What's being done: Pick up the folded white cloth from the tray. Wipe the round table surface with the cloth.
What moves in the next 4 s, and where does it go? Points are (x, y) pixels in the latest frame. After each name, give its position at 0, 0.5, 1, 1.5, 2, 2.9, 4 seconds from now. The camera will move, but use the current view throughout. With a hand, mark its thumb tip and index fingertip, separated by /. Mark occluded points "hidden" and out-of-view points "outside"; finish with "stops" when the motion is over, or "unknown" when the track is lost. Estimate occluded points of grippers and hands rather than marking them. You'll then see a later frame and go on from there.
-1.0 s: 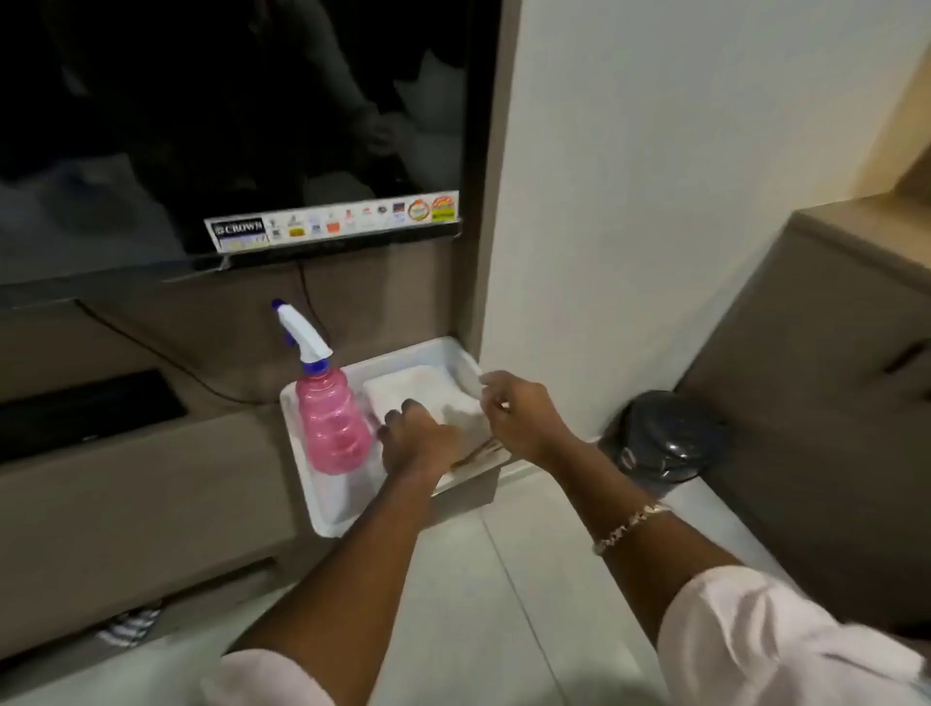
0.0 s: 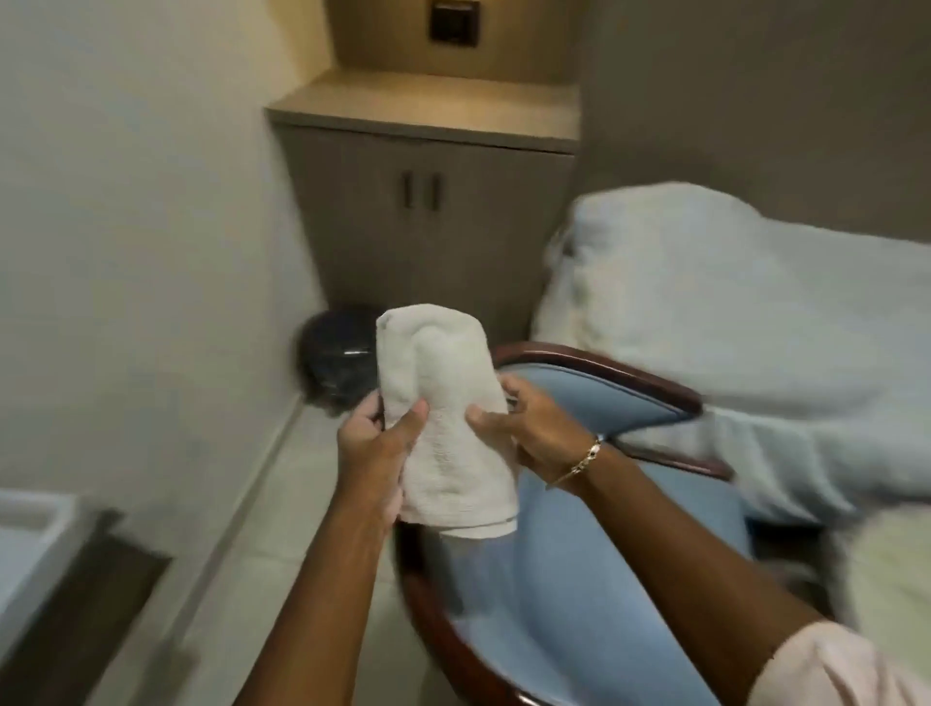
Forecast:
folded white cloth: (445, 419) outside (925, 521) (905, 549) outside outside (897, 610)
left hand: (431, 409)/(420, 389) (904, 606)/(878, 576) (743, 563)/(723, 516) (744, 563)/(726, 516) (860, 581)/(830, 536) (903, 595)/(866, 547) (805, 561)/(753, 521)
right hand: (463, 422)/(465, 400) outside (889, 508)/(908, 495) (866, 541)/(884, 522) outside outside (868, 614)/(864, 592)

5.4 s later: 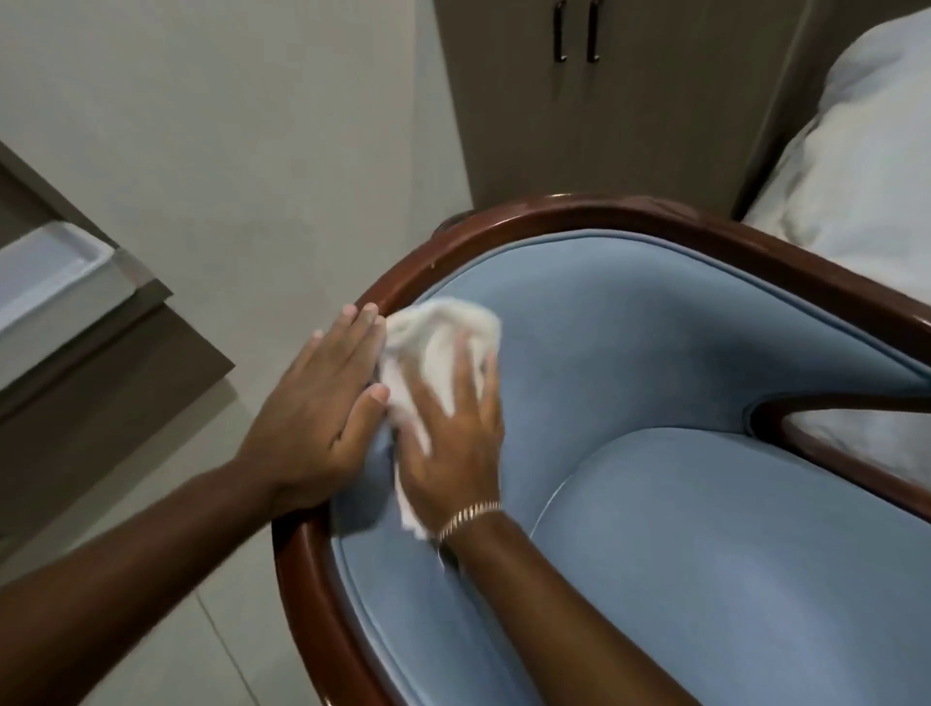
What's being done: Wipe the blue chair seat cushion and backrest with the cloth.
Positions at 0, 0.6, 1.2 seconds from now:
folded white cloth: (441, 400) (482, 631) outside
left hand: (381, 380)/(377, 309) (385, 382)/(375, 321) outside
right hand: (399, 410)/(405, 358) (443, 661)/(448, 576) (29, 220)/(57, 161)

